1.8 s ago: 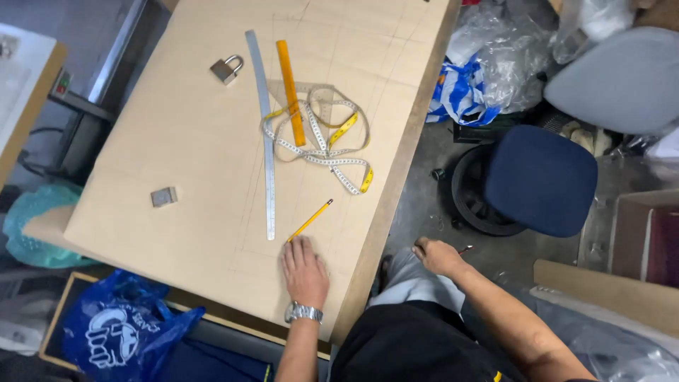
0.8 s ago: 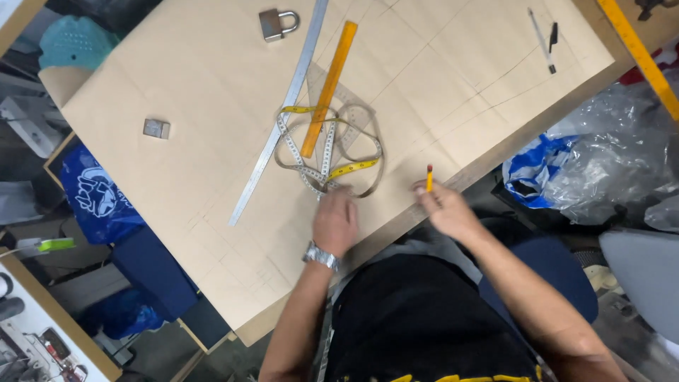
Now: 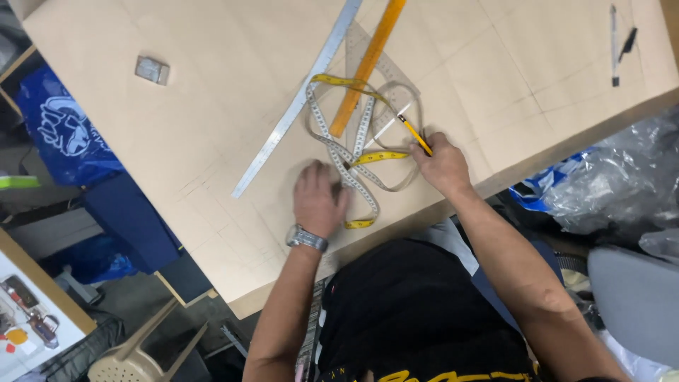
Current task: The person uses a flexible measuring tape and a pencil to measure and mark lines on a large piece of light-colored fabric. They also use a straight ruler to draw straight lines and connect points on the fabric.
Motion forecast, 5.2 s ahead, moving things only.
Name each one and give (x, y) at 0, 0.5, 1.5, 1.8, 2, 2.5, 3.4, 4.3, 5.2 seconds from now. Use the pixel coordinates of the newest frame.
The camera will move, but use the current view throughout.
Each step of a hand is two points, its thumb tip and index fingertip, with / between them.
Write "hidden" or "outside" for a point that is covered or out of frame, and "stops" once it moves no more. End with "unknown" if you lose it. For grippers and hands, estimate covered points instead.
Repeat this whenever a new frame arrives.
yellow and white measuring tape: (359, 151) (372, 144) (367, 146) (354, 149) (348, 153) (343, 148) (342, 143) (385, 135) (382, 119)
yellow pencil: (415, 134) (446, 142) (463, 172) (440, 161) (425, 138) (460, 91) (548, 116) (607, 82) (632, 25)
clear ballpoint pen with black cap: (616, 46) (616, 46) (616, 46) (616, 46) (616, 46) (616, 46) (616, 46) (616, 46) outside
left hand: (348, 189)/(329, 165) (308, 185)/(312, 178) (339, 98)/(338, 74) (307, 105)/(305, 99) (273, 138)/(273, 131) (291, 205)/(282, 202) (410, 138)/(403, 120) (493, 108)/(487, 101) (457, 65)/(458, 59)
right hand: (414, 146)/(426, 143) (442, 160)/(438, 168) (460, 183)/(457, 187) (435, 172)/(440, 177) (426, 156)/(426, 157) (448, 111)/(442, 108) (553, 127)/(542, 140) (611, 92)/(600, 104) (642, 10)/outside

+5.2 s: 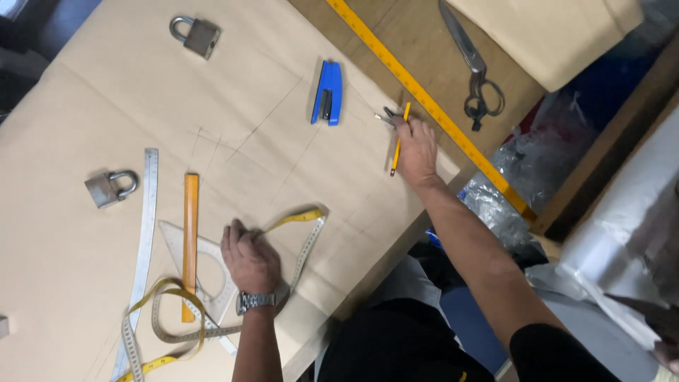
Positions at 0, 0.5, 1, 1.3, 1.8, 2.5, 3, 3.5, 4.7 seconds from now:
yellow and white measuring tape: (202, 313) (209, 297) (211, 294) (206, 298) (194, 309) (331, 238) (231, 293) (315, 284) (295, 270)
yellow pencil: (400, 139) (418, 92) (422, 115) (442, 112) (431, 92) stops
clear ballpoint pen with black cap: (388, 119) (407, 74) (423, 81) stops
blue stapler: (327, 92) (327, 92) (327, 92) (327, 92) (350, 35) (363, 43) stops
left hand: (255, 237)/(254, 231) (258, 231)/(255, 229) (256, 234)/(256, 229) (256, 233)/(256, 229) (254, 235)/(253, 228) (304, 221)/(307, 205) (286, 172)/(288, 174) (293, 172)/(267, 154) (404, 169)/(403, 146)
right hand: (395, 133)/(395, 121) (412, 86)/(414, 64) (425, 121)/(441, 126) (379, 103)/(393, 84) (347, 68)/(342, 17) (320, 204)/(322, 202) (363, 216)/(359, 223) (397, 227)/(394, 235) (443, 111)/(449, 110)

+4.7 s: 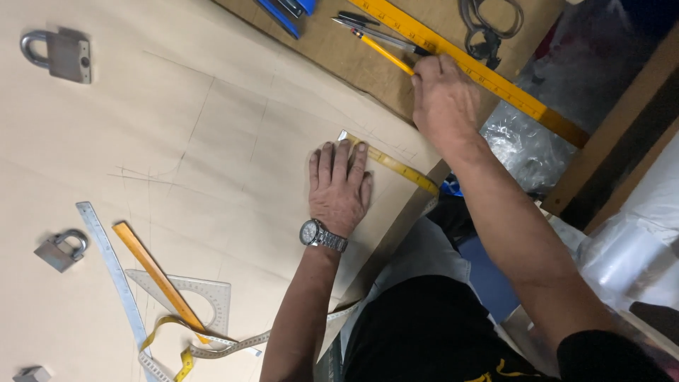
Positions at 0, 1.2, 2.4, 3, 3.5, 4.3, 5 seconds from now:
yellow and white measuring tape: (249, 342) (248, 315) (234, 326) (236, 338) (296, 321) (288, 321) (282, 328)
yellow pencil: (387, 55) (433, 147) (389, 124) (379, 223) (398, 185) (386, 171) (377, 165)
left hand: (370, 172)/(363, 144) (365, 163)/(363, 132) (367, 163)/(362, 136) (360, 166)/(343, 141) (339, 171)/(337, 143) (331, 171)/(332, 144) (331, 172)/(334, 144)
right hand: (414, 77)/(421, 76) (399, 133)/(388, 125) (353, 120)/(350, 115) (365, 208)/(352, 188) (374, 169)/(364, 153) (362, 153)/(356, 147) (356, 147)/(353, 143)

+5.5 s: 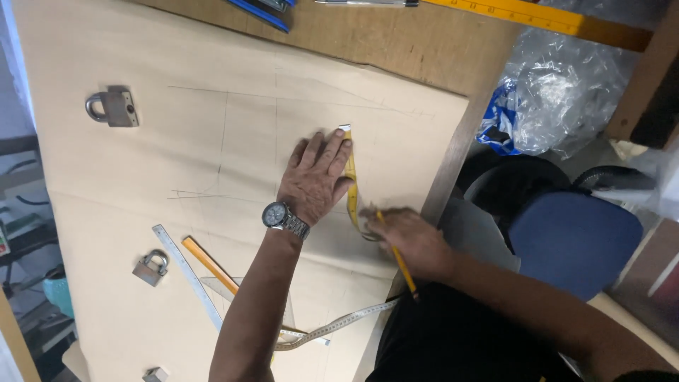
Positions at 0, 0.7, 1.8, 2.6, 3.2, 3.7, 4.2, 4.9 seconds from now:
yellow and white measuring tape: (329, 325) (321, 331) (321, 330) (321, 330) (326, 326) (326, 313) (282, 334) (294, 266)
yellow pencil: (398, 257) (379, 282) (397, 240) (391, 238) (428, 271) (386, 299) (261, 315) (406, 289)
short orange ruler: (217, 272) (217, 272) (217, 272) (217, 272) (217, 272) (217, 272) (221, 291) (311, 227)
left hand: (352, 182)/(348, 141) (352, 198)/(349, 141) (346, 203)/(351, 140) (349, 202)/(350, 139) (339, 197)/(345, 146) (249, 281)/(246, 270) (237, 306)/(234, 302) (312, 250)/(312, 245)
right hand: (379, 238)/(364, 223) (361, 266)/(347, 251) (375, 223)/(364, 216) (367, 222)/(361, 214) (392, 248)/(385, 239) (371, 294)/(358, 280) (237, 305)/(222, 297) (384, 279)/(382, 263)

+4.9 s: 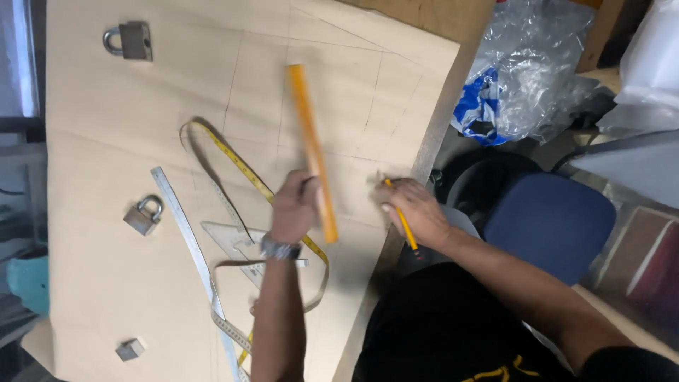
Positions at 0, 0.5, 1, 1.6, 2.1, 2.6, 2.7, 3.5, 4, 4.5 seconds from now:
yellow pencil: (402, 218) (414, 170) (412, 164) (400, 113) (380, 72) (380, 71) (380, 71) (379, 70) (385, 190) (433, 160)
short orange ruler: (313, 154) (340, 124) (347, 100) (346, 99) (345, 100) (346, 98) (346, 98) (345, 100) (345, 96) (335, 145)
left hand: (313, 179)/(312, 176) (348, 155)/(343, 110) (353, 140)/(348, 85) (350, 143)/(345, 85) (348, 143)/(344, 84) (349, 143)/(346, 83) (348, 143)/(346, 83) (349, 144)/(346, 81) (348, 145)/(348, 83) (366, 175)/(328, 137)
right hand: (382, 207)/(379, 194) (393, 155)/(390, 140) (397, 152)/(393, 137) (385, 104)/(379, 88) (368, 64)/(362, 50) (370, 64)/(363, 48) (371, 64)/(363, 47) (369, 61)/(362, 47) (367, 188)/(361, 196) (412, 155)/(399, 145)

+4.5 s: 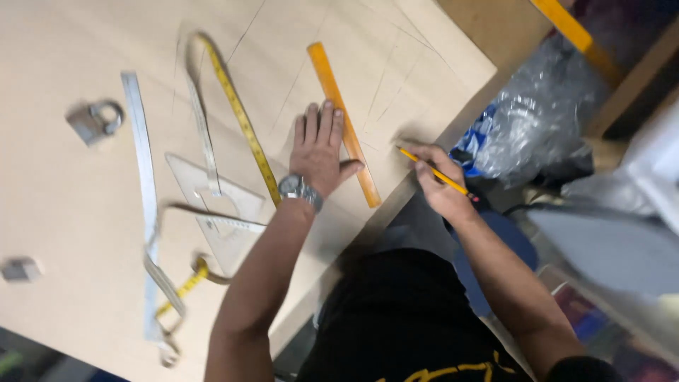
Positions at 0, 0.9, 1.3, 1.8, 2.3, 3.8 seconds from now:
yellow pencil: (437, 173) (394, 142) (389, 148) (449, 35) (438, 35) (446, 26)
short orange ruler: (344, 124) (347, 133) (347, 134) (379, 71) (386, 49) outside
left hand: (365, 166)/(339, 114) (394, 154)/(340, 125) (392, 154)/(342, 125) (429, 91)/(372, 62) (437, 69)/(378, 42) (339, 202)/(306, 194)
right hand: (419, 161)/(410, 147) (379, 138)/(363, 129) (378, 147)/(383, 148) (429, 36)/(412, 33) (422, 39)/(404, 40) (457, 38)/(452, 28)

